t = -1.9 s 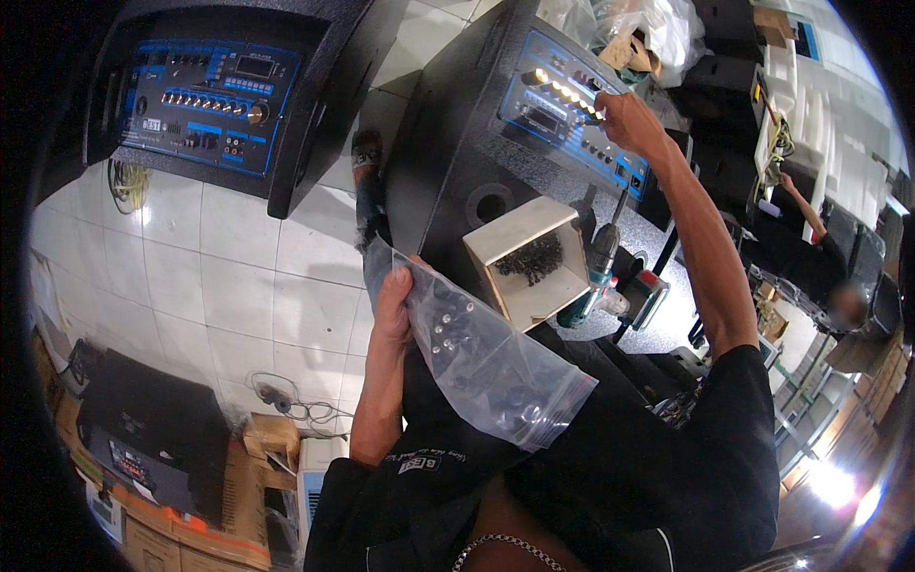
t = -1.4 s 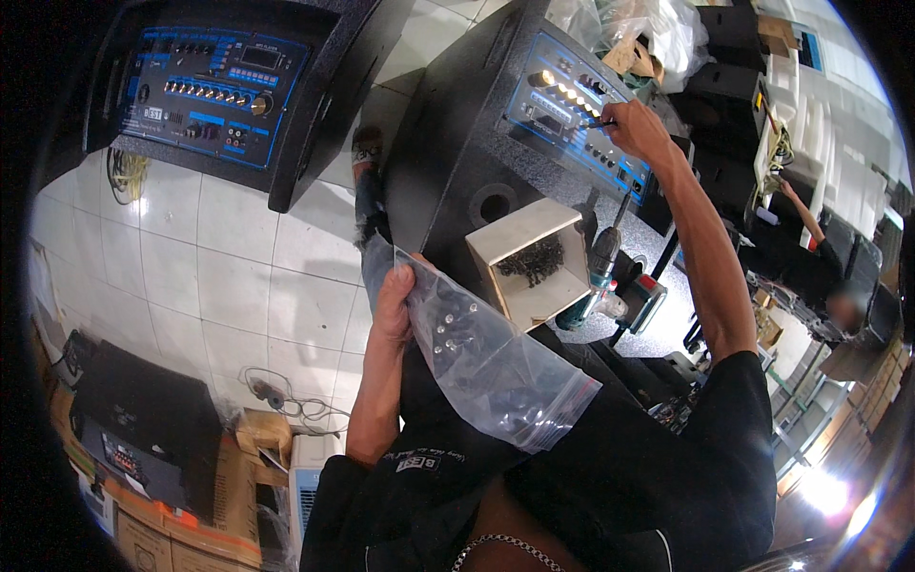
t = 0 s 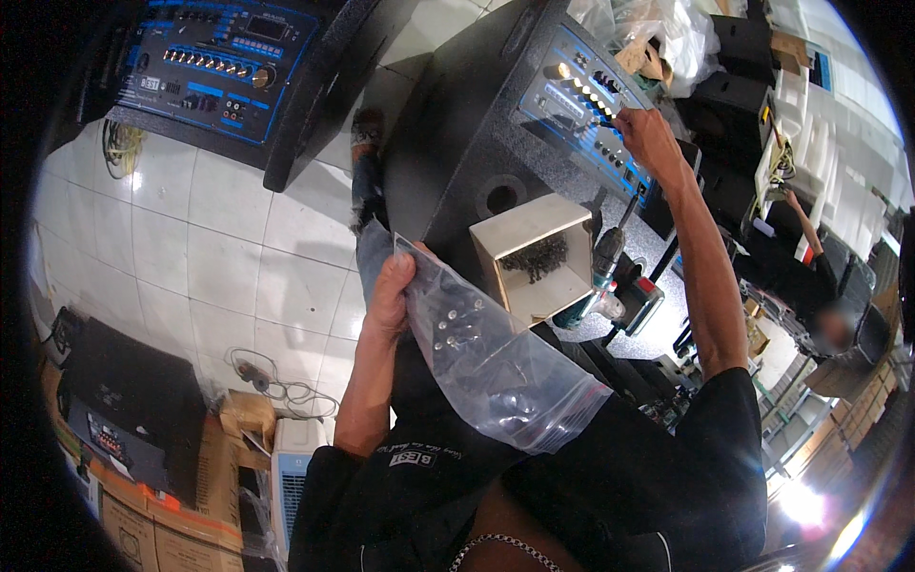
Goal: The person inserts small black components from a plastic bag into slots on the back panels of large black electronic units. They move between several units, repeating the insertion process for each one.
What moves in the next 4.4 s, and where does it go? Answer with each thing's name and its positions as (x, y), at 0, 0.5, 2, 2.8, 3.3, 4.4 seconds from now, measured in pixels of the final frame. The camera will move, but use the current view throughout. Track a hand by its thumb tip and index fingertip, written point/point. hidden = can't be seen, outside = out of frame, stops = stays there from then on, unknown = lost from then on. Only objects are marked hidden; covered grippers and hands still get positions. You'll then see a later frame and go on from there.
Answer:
clear plastic zip bag of black antennas: (489, 357) (489, 362) (481, 368) stops
left hand: (400, 257)/(431, 264) (401, 259)/(431, 266) (391, 272)/(426, 284) stops
right hand: (622, 126)/(623, 125) (629, 122)/(629, 121) (631, 119)/(637, 109) (629, 117)/(633, 111) (627, 122)/(630, 112) (614, 130)/(625, 131)

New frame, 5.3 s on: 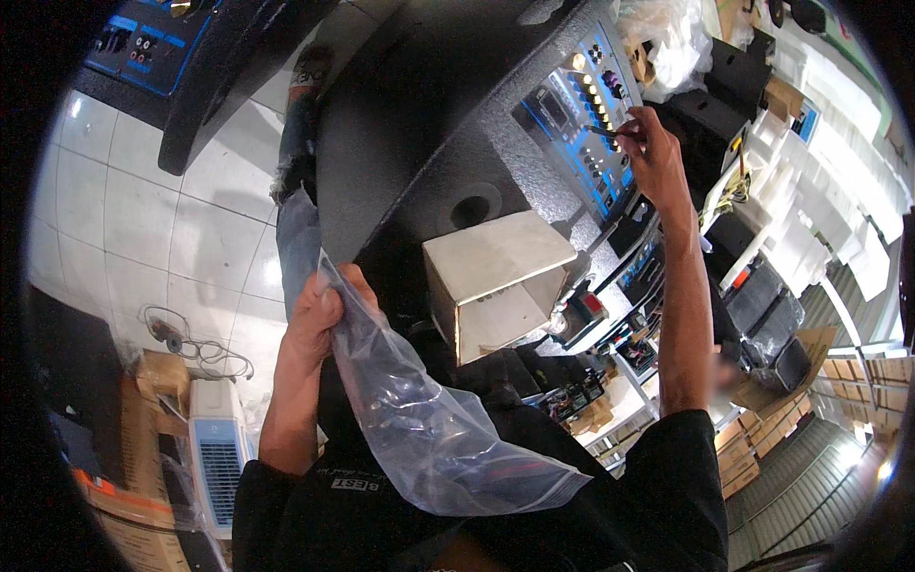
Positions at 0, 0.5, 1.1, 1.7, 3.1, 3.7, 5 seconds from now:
clear plastic zip bag of black antennas: (426, 422) (426, 422) (419, 363) (530, 429) (552, 405) (577, 334) (573, 332)
small black rod antenna: hidden hidden hidden hidden hidden (656, 337) (647, 261)
left hand: (319, 299)/(360, 299) (319, 297)/(358, 297) (317, 254)/(360, 255) (472, 390)/(479, 344) (545, 384)/(541, 368) (576, 343)/(571, 326) (566, 321)/(559, 313)
right hand: (625, 138)/(629, 113) (605, 117)/(605, 92) (671, 160)/(681, 140) (580, 469)/(590, 460) (569, 427)/(574, 423) (645, 351)/(648, 349) (660, 263)/(661, 257)

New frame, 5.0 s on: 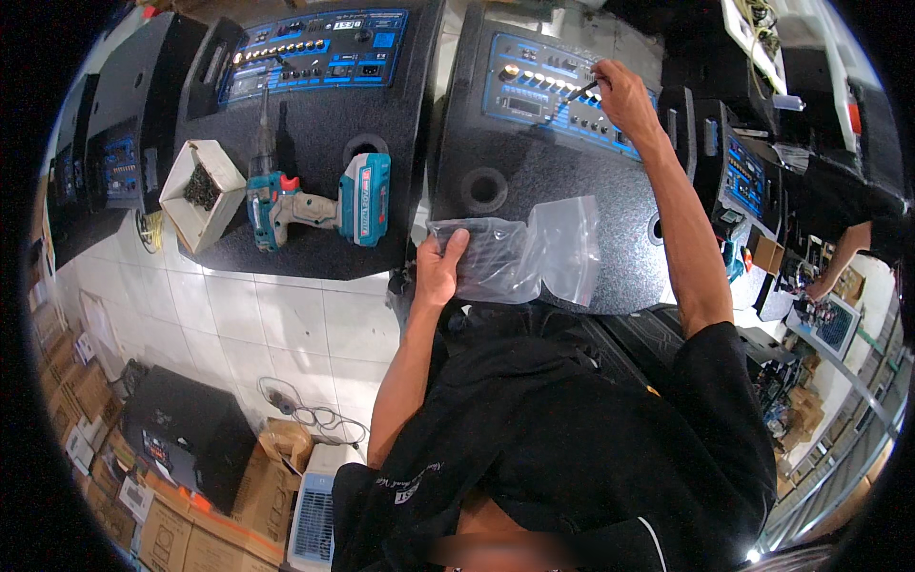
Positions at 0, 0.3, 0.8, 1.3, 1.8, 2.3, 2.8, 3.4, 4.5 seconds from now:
small black rod antenna: (582, 90) (580, 93) (576, 94) (576, 94) (575, 94) (573, 94) (549, 86) (546, 85) (562, 86)
right hand: (604, 78)/(596, 70) (601, 79)/(595, 68) (590, 75)/(592, 67) (595, 75)/(595, 69) (590, 81)/(590, 68) (585, 79)/(582, 69) (560, 94)/(563, 93) (561, 92)/(563, 89) (573, 90)/(580, 95)

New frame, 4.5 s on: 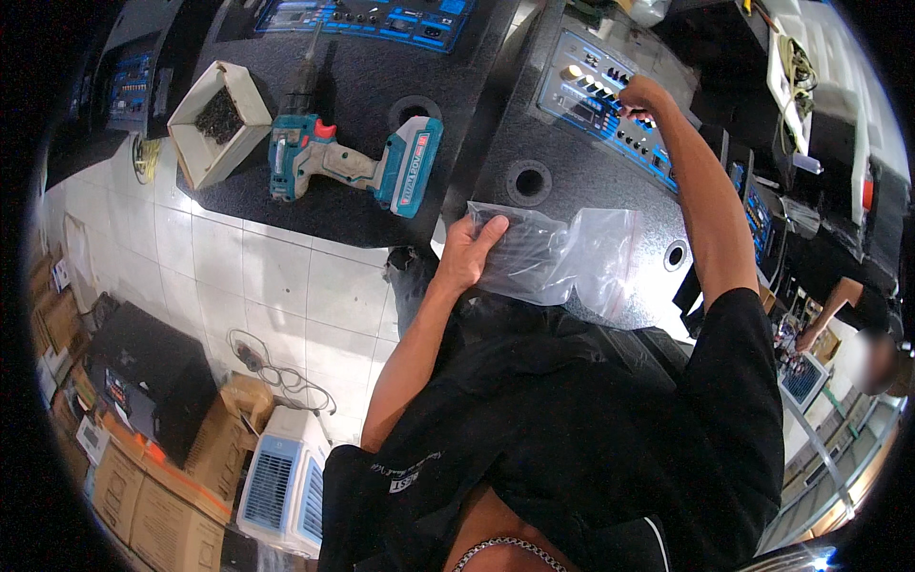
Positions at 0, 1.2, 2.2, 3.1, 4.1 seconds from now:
clear plastic zip bag of black antennas: (556, 259) (555, 258) (502, 251) (544, 338) (657, 263)
small black rod antenna: (615, 99) (617, 111) (615, 119) stops
left hand: (501, 220)/(508, 222) (502, 218)/(510, 219) (441, 246)/(462, 244) (515, 299)/(530, 301) (646, 265)/(651, 257)
right hand: (621, 105)/(626, 111) (628, 109)/(624, 110) (649, 269)/(636, 265) (573, 365)/(580, 355) (763, 335)/(760, 328)

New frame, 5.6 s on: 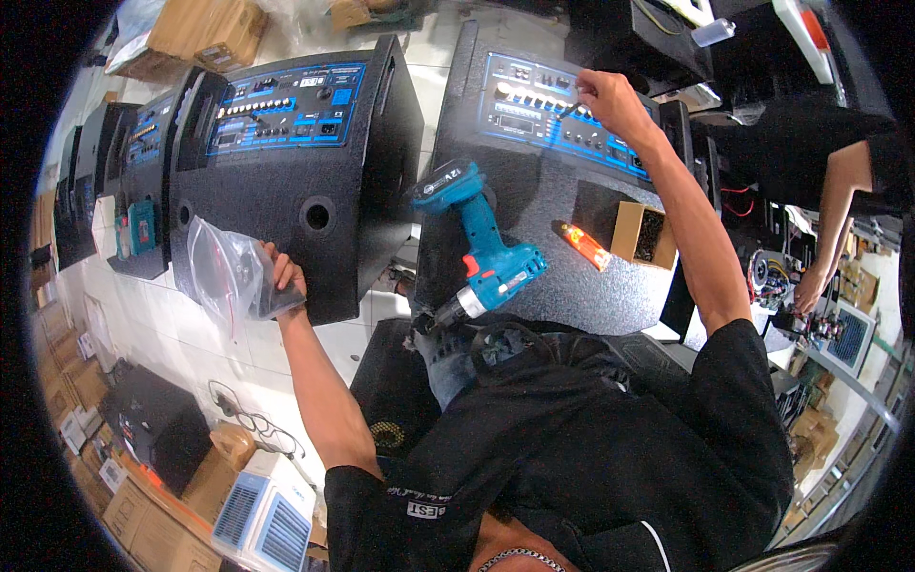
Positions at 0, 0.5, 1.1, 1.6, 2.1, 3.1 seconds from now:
left hand: (249, 264)/(260, 242) (253, 264)/(264, 241) (253, 265)/(264, 248) (252, 263)/(264, 243) (251, 265)/(263, 248) (255, 264)/(265, 263)

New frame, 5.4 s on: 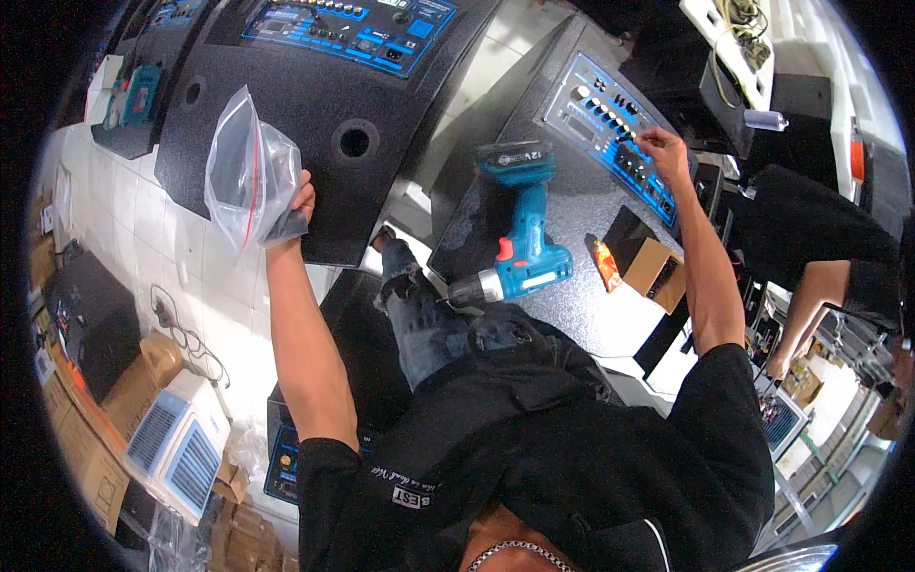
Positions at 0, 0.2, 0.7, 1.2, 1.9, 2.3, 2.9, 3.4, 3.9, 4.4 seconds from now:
clear plastic zip bag of black antennas: (254, 174) (252, 173) (254, 171) (270, 166) (173, 253) (165, 293) (155, 366) (177, 449) (237, 495) (310, 524)
left hand: (255, 177)/(269, 175) (255, 176)/(269, 172) (255, 173)/(271, 168) (259, 165)/(277, 150) (167, 286)/(178, 266) (168, 325)/(171, 303) (170, 387)/(162, 370) (199, 458)/(191, 445) (254, 500)/(246, 490) (325, 524)/(316, 519)
right hand: (638, 142)/(641, 140) (637, 139)/(639, 138) (627, 128)/(622, 128) (666, 143)/(656, 142) (155, 243)/(162, 237) (122, 295)/(124, 289) (118, 369)/(119, 368) (156, 446)/(158, 449) (224, 499)/(232, 502) (302, 535)/(311, 533)

